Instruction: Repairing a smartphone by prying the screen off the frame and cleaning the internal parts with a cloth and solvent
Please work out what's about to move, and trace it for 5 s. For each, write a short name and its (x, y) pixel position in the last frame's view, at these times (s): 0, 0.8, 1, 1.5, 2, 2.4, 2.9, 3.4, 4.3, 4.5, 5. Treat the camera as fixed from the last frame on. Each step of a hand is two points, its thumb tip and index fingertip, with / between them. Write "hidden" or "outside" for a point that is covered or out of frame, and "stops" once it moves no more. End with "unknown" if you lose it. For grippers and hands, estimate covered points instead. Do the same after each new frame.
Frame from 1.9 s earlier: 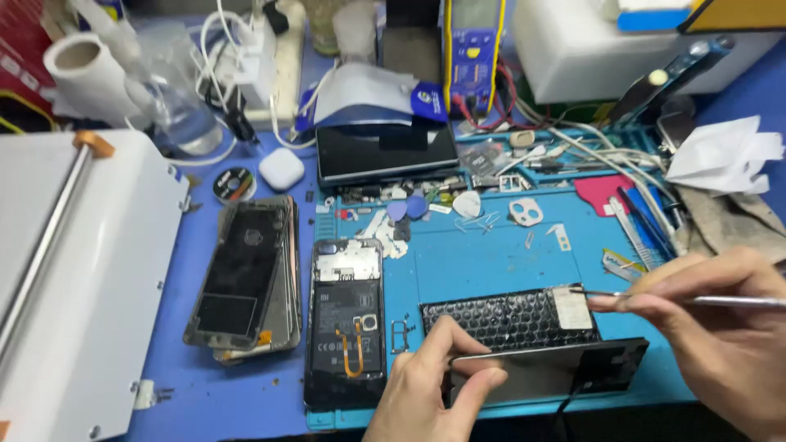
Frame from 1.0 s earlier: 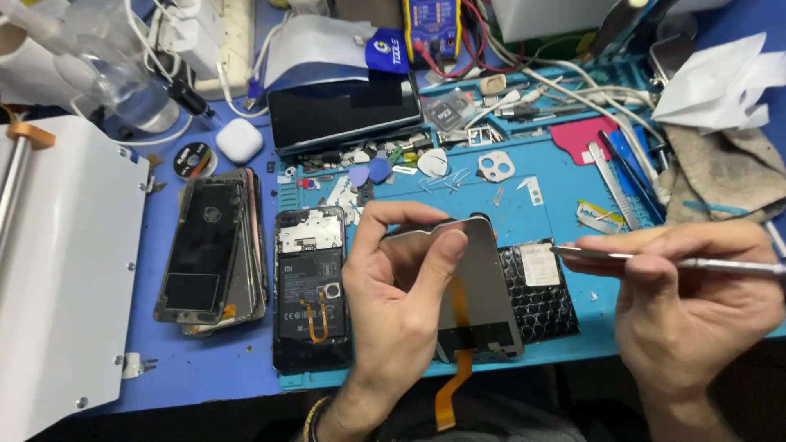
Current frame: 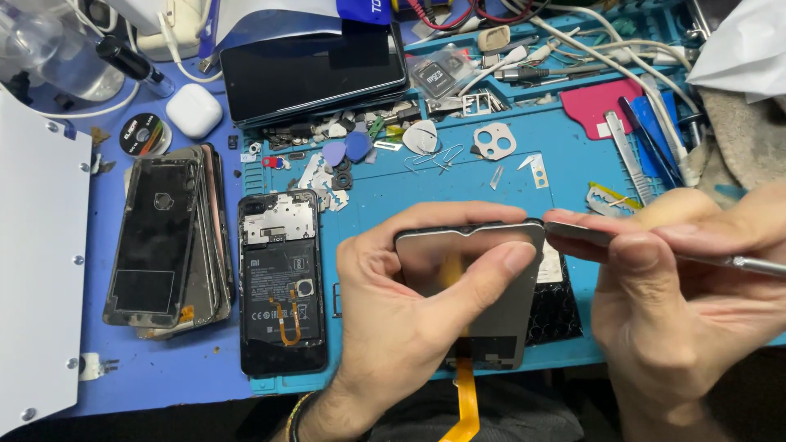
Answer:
metal pry knife with round handle: (675, 252) (665, 232) (665, 235) (669, 235) (677, 234) (682, 242) (678, 240) (672, 234) (668, 235) (667, 231) (666, 239)
left hand: (526, 251)/(517, 222) (518, 248)/(517, 223) (518, 247)/(517, 222) (523, 252)/(523, 222) (528, 257)/(526, 223) (536, 256)/(535, 231) (533, 259)/(534, 229) (530, 259)/(532, 231) (525, 260)/(525, 230) stops
right hand: (633, 229)/(659, 245) (641, 219)/(681, 209) (640, 216)/(681, 213) (651, 219)/(699, 216) (659, 222)/(681, 206) (652, 224)/(696, 214) (633, 219)/(664, 237) (655, 224)/(686, 210) (622, 214)/(619, 241) (648, 223)/(681, 212) (626, 228)/(662, 229)

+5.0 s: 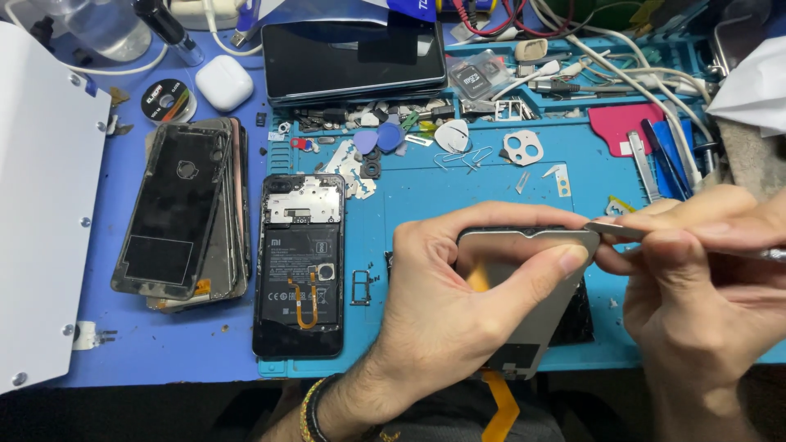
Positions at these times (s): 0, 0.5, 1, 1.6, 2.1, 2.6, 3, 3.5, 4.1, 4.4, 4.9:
phone display panel with orange flex cable: (523, 300) (529, 302) (526, 302) (529, 303) (529, 304) (527, 307) (523, 307) (523, 320) (485, 361) (485, 353) (484, 355)
metal pry knife with round handle: (703, 246) (708, 239) (709, 247) (707, 255) (699, 259) (701, 263) (716, 249) (701, 278) (634, 287) (623, 290) (608, 293)
left hand: (582, 251)/(581, 227) (590, 255)/(591, 226) (588, 250)/(587, 225) (589, 256)/(590, 227) (586, 259)/(583, 226) (584, 257)/(585, 228) (585, 260)/(586, 233) (570, 283)/(550, 291) (537, 317)/(525, 302) (537, 315)/(521, 298) (531, 313)/(516, 302)
right hand: (666, 232)/(696, 237) (684, 233)/(721, 228) (691, 240)/(719, 231) (683, 259)/(725, 246) (665, 241)/(708, 252) (669, 247)/(700, 254) (709, 245)/(739, 227) (674, 258)/(708, 256) (596, 280)/(634, 275) (596, 285)/(625, 279) (577, 290)/(608, 287)

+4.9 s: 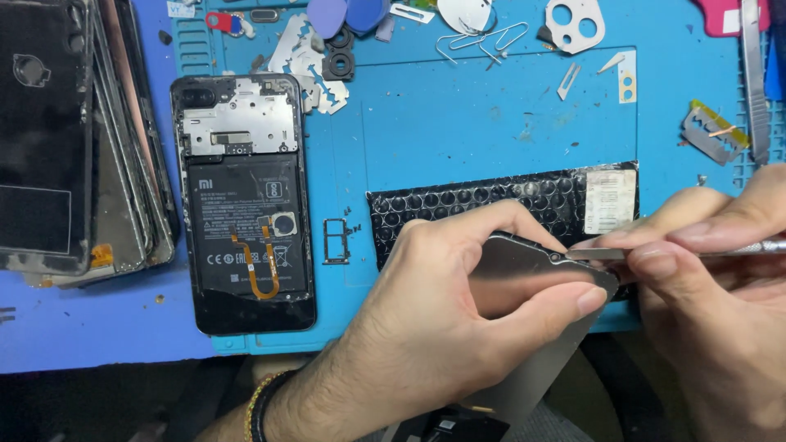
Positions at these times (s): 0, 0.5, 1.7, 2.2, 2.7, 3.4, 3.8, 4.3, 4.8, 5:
metal pry knife with round handle: (694, 252) (687, 259) (694, 268) (690, 276) (690, 272) (680, 270) (680, 270) (692, 271) (681, 269) (686, 271)
left hand: (590, 293)/(563, 270) (589, 306)/(557, 283) (589, 297)/(560, 283) (592, 299)/(557, 284) (593, 301)/(555, 288) (592, 308)/(550, 297) (593, 310)/(532, 308) (596, 313)/(558, 299) (595, 311)/(543, 302) (594, 310)/(548, 300)
right hand: (643, 245)/(694, 242) (634, 261)/(685, 246) (623, 260)/(691, 258) (627, 267)/(691, 265) (623, 265)/(691, 258) (596, 266)/(666, 263) (615, 258)/(680, 266) (632, 257)/(696, 270) (598, 261)/(669, 266) (618, 258)/(681, 267)

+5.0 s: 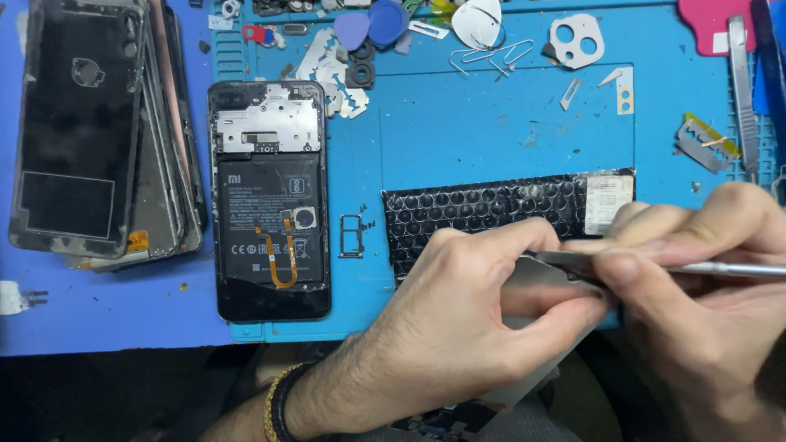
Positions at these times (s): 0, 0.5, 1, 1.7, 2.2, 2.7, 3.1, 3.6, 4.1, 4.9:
phone display panel with orange flex cable: (513, 346) (514, 347) (515, 349) (537, 351) (556, 316) (571, 257) (558, 251) (539, 254) (520, 252) (517, 263)
metal pry knife with round handle: (673, 266) (691, 276) (753, 258) (741, 287) (764, 332) outside (785, 267) (770, 269) (770, 262) (759, 265)
left hand: (589, 300)/(546, 293) (592, 299)/(558, 288) (598, 300)/(561, 287) (553, 296)/(550, 178) (586, 301)/(621, 257) (651, 255)/(647, 218) (694, 251)/(625, 248) (689, 248)/(632, 247) (651, 256)/(615, 234) (659, 242)/(606, 249)
right hand: (612, 255)/(669, 263) (626, 258)/(681, 272) (738, 252)/(760, 241) (675, 275)/(722, 271) (705, 318)/(756, 308) outside (714, 248)/(759, 253) (732, 256)/(759, 243) (740, 245)/(772, 240) (727, 256)/(758, 246)

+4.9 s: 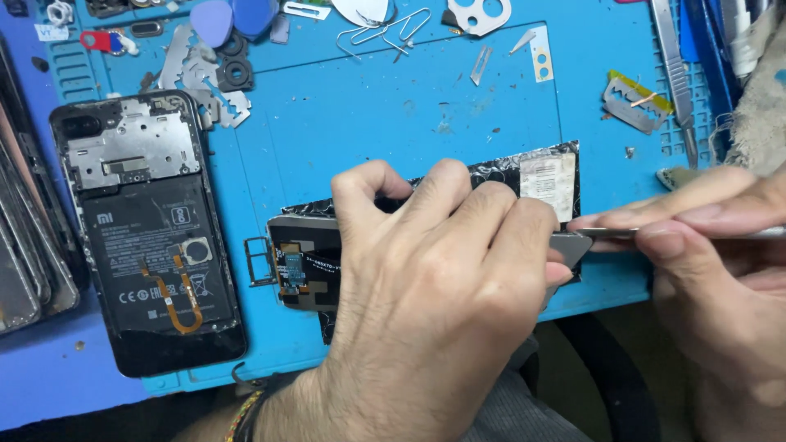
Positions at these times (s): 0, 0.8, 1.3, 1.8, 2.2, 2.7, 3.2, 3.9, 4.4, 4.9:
phone display panel with orange flex cable: (427, 270) (429, 273) (427, 273) (425, 272) (427, 271) (426, 274) (423, 272) (422, 280) (423, 293) (431, 309)
metal pry knife with round handle: (691, 233) (698, 239) (703, 237) (694, 244) (716, 244) (716, 238) (707, 234) (719, 243) (705, 264) (718, 254)
left hand: (578, 227)/(517, 244) (564, 225)/(518, 249) (576, 228)/(518, 249) (573, 233)/(519, 253) (582, 239)/(520, 249) (579, 250)/(520, 252) (591, 244)/(514, 256) (598, 266)/(552, 175) (570, 247)/(583, 186) (508, 273)/(461, 277)
right hand: (659, 227)/(689, 213) (663, 229)/(688, 219) (666, 232)/(705, 216) (629, 228)/(650, 242) (683, 230)/(711, 216) (659, 221)/(684, 226) (652, 208)/(673, 241) (678, 226)/(662, 242) (639, 250)/(695, 242) (694, 247)/(723, 225)

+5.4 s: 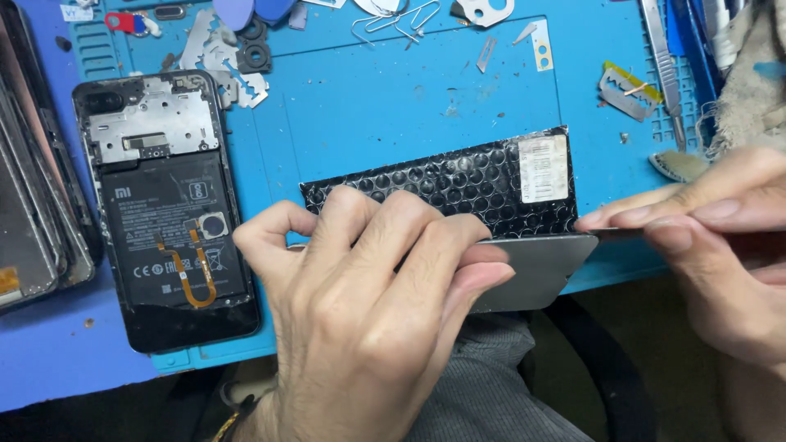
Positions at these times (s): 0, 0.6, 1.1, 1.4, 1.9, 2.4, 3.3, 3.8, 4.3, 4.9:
phone display panel with orange flex cable: (442, 275) (430, 256) (424, 266) (417, 271) (416, 267) (462, 248) (439, 248) (435, 252) (442, 253) (435, 255)
metal pry knife with round handle: (700, 227) (691, 196) (670, 197) (660, 195) (624, 212) (652, 179) (615, 158) (600, 153) (604, 164) (576, 174)
left hand: (517, 249)/(468, 242) (496, 220)/(461, 220) (493, 228)/(452, 242) (487, 234)/(441, 250) (493, 233)/(436, 250) (454, 258)/(391, 164) (423, 223)/(412, 210) (429, 233)/(415, 215) (429, 235)/(418, 212) (423, 238)/(415, 222)
right hand: (659, 210)/(641, 220) (658, 189)/(682, 166) (613, 189)/(601, 200) (629, 185)/(640, 169) (574, 209)/(577, 222) (627, 167)/(639, 154) (575, 157)/(577, 148) (553, 159)/(575, 129) (580, 161)/(590, 132) (531, 179)/(556, 147)

